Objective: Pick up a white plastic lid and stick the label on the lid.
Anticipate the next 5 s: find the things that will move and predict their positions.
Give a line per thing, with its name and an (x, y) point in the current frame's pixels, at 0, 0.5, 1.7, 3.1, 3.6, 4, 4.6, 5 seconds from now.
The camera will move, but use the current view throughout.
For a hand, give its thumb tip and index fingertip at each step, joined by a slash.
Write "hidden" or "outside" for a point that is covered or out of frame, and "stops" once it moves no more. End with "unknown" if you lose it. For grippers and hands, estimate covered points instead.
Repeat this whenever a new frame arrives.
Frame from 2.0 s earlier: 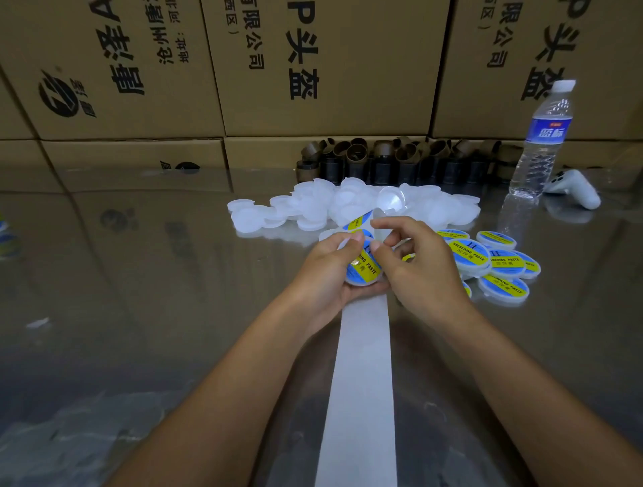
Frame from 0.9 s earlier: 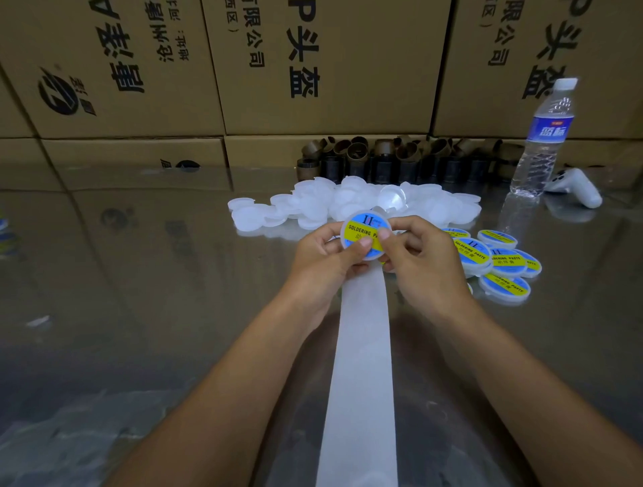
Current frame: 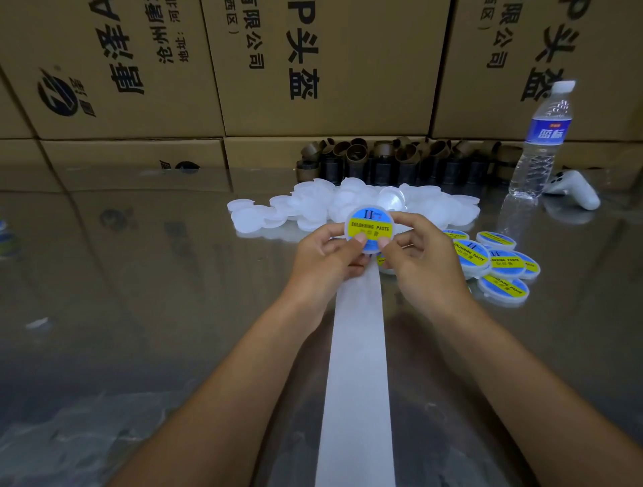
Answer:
white plastic lid: (370, 229) (464, 249) stops
white plastic lid: hidden hidden (308, 204) (355, 234) (332, 239) (318, 246) (327, 266) (327, 268)
round blue and yellow label: hidden (356, 222) (356, 222) hidden hidden (357, 222) (363, 221) (370, 223)
white label backing strip: (357, 365) (357, 365) (357, 365) (357, 365) (357, 365) (359, 340) (358, 343) (354, 345)
left hand: (363, 235)/(362, 229) (318, 241)/(325, 233) (312, 207)/(300, 199) (342, 220)/(351, 222) (338, 214)/(348, 212) (326, 224)/(333, 221) (341, 231)/(360, 243) (348, 239)/(358, 247)
right hand: (378, 236)/(380, 215) (443, 238)/(460, 230) (384, 251)/(392, 252) (371, 224)/(376, 205) (338, 247)/(351, 219) (358, 249)/(373, 227) (365, 258)/(369, 219) (363, 253)/(368, 229)

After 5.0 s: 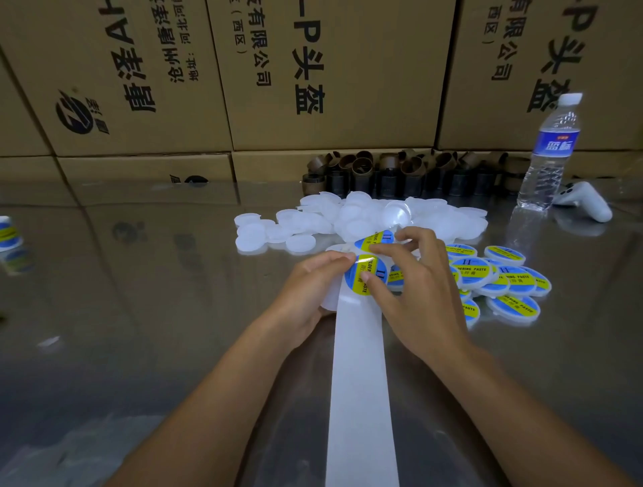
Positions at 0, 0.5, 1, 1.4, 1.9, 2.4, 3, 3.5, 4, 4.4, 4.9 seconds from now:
white plastic lid: (333, 286) (335, 286) (328, 286) (323, 272) (330, 264) (350, 285) (359, 297) stops
round blue and yellow label: (366, 274) (368, 274) (357, 284) (392, 256) (392, 225) (371, 262) (362, 294) stops
round blue and yellow label: (375, 241) (374, 242) (366, 250) (374, 257) stops
white label backing strip: (359, 372) (364, 370) (345, 371) (346, 369) (374, 393) stops
left hand: (354, 257)/(363, 266) (353, 254)/(369, 265) (346, 257)/(359, 266) (353, 262)/(356, 269) (321, 237)/(338, 243) (352, 251)/(381, 256) (336, 233)/(396, 277) (334, 231)/(390, 277) (335, 231)/(390, 275) (333, 233)/(387, 275) (329, 229)/(396, 276)
right hand: (368, 272)/(373, 247) (366, 272)/(370, 256) (361, 253)/(355, 281) (413, 221)/(408, 280) (396, 241)/(402, 215) (378, 251)/(363, 241) (354, 277)/(333, 286) (352, 286)/(333, 295) (352, 288)/(333, 295) (352, 290)/(332, 295) (354, 285)/(327, 279)

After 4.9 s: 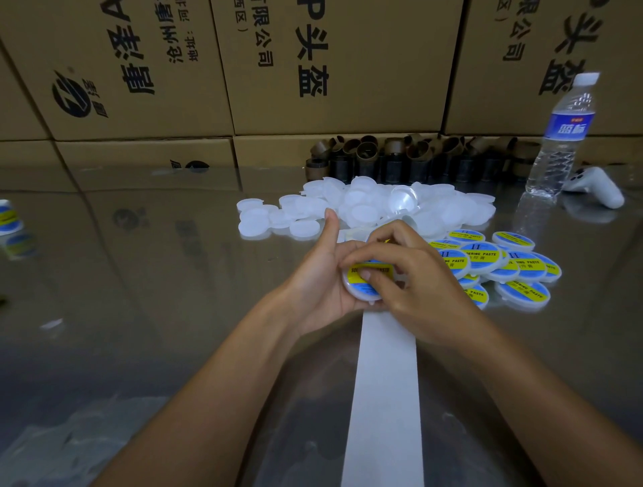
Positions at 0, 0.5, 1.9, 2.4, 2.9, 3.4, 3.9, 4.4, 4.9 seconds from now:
white plastic lid: (366, 278) (367, 272) (383, 229) (385, 232) (429, 221) (449, 234) (470, 249) (493, 264) (493, 264)
white plastic lid: hidden hidden hidden hidden hidden hidden hidden (338, 230) (327, 222)
round blue and yellow label: (367, 277) (367, 272) (383, 229) (385, 231) (429, 220) (449, 233) (470, 247) (493, 262) (493, 262)
left hand: (336, 211)/(404, 259) (347, 209)/(410, 247) (382, 233)/(386, 233) (389, 252)/(387, 233) (357, 243)/(363, 232) (332, 246)/(342, 238) (319, 244)/(327, 235) (348, 238)/(337, 231) (344, 230)/(315, 197)
right hand: (361, 268)/(334, 262) (359, 264)/(371, 193) (378, 229)/(381, 231) (396, 214)/(394, 226) (445, 214)/(444, 206) (481, 223)/(491, 223) (417, 231)/(424, 237) (405, 241)/(413, 248) (417, 238)/(426, 243)

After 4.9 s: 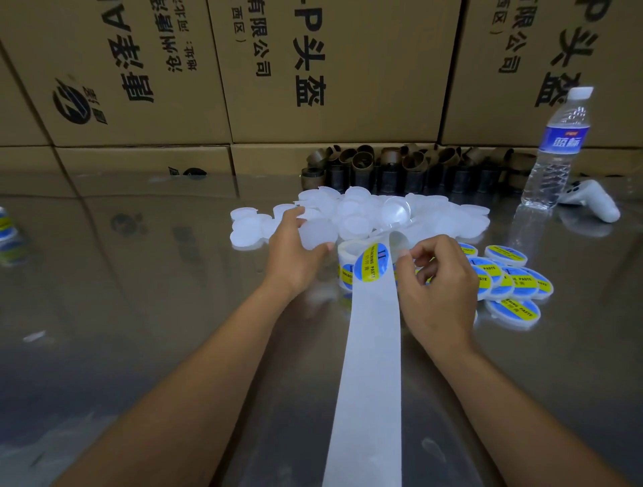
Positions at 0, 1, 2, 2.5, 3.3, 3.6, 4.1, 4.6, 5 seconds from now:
white plastic lid: (316, 234) (364, 248) (338, 262) (326, 278) (334, 286) (335, 280) (330, 290) (325, 284) (312, 272)
round blue and yellow label: (371, 263) (371, 263) (371, 263) (375, 264) (372, 273) (373, 268) (360, 281) (380, 247) (398, 214)
white label backing strip: (372, 369) (372, 369) (372, 369) (373, 382) (364, 387) (364, 386) (359, 385) (361, 382) (343, 379)
left hand: (333, 242)/(305, 208) (386, 272)/(355, 215) (331, 231)/(350, 233) (326, 253)/(341, 251) (363, 255)/(373, 262) (363, 250)/(366, 248) (350, 248)/(363, 259) (348, 246)/(353, 254) (314, 237)/(317, 245)
right hand: (404, 254)/(413, 260) (384, 242)/(386, 235) (390, 236)/(404, 238) (386, 255)/(398, 236) (373, 262)/(376, 241) (374, 255)/(378, 239) (367, 271)/(361, 265) (406, 260)/(392, 269) (402, 246)/(410, 206)

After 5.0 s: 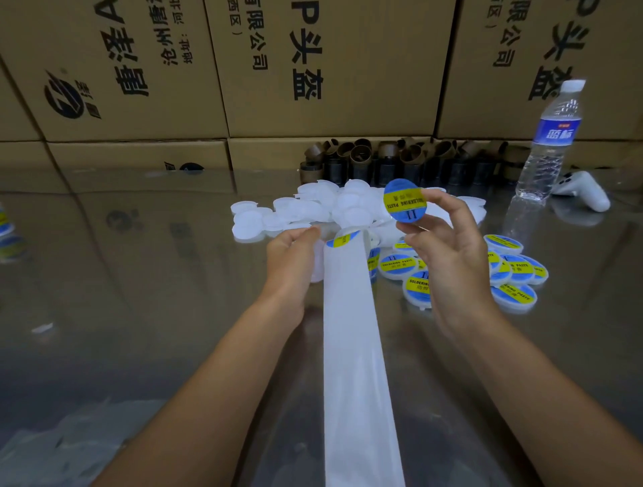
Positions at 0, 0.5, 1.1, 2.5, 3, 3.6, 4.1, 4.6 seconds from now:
white plastic lid: (318, 261) (326, 237) (362, 280) (363, 274) (369, 272) (369, 270) (363, 251) (361, 245)
round blue and yellow label: (405, 201) (409, 212) (365, 267) (364, 274) (375, 265) (369, 270) (363, 251) (361, 245)
white label backing strip: (355, 359) (369, 377) stops
left hand: (319, 227)/(322, 234) (309, 194)/(336, 208) (344, 217)/(399, 250) (342, 214)/(395, 255) (364, 284)/(404, 256) (378, 261)/(394, 251) (359, 222)/(381, 225) (361, 221)/(370, 244)
right hand: (406, 233)/(416, 193) (411, 228)/(414, 190) (365, 252)/(351, 247) (364, 263)/(345, 258) (371, 254)/(348, 236) (380, 243)/(386, 202) (375, 232)/(381, 241) (352, 256)/(361, 248)

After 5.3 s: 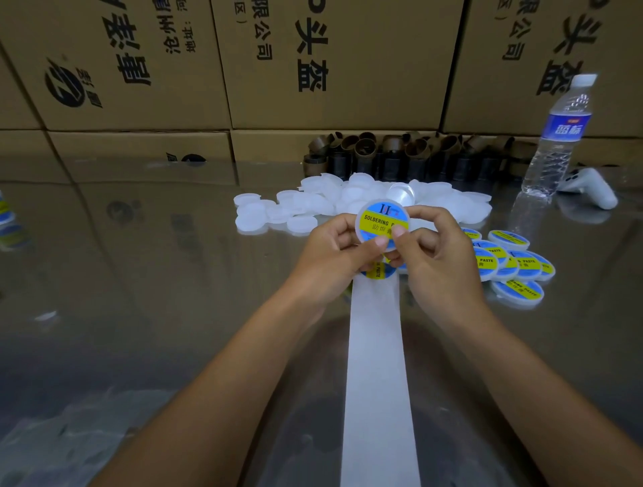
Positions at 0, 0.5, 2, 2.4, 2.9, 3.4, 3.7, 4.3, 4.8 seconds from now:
white plastic lid: (382, 225) (460, 233) (507, 279) stops
white plastic lid: (301, 225) hidden (303, 220) (308, 224) (371, 208) (394, 233) (386, 225) (336, 228) (323, 237)
round blue and yellow label: (382, 225) (460, 232) (507, 278) stops
left hand: (388, 237)/(385, 228) (323, 214)/(327, 205) (311, 218)/(288, 222) (312, 220)/(294, 225) (369, 224)/(356, 181) (385, 252)/(386, 198) (369, 216)/(372, 196) (335, 211)/(346, 191) (330, 216)/(337, 208)
right hand: (393, 223)/(399, 216) (478, 227)/(481, 216) (426, 241)/(421, 236) (427, 240)/(422, 235) (434, 227)/(426, 223) (406, 221)/(403, 206) (391, 226)/(401, 204) (413, 234)/(419, 226) (384, 242)/(398, 226)

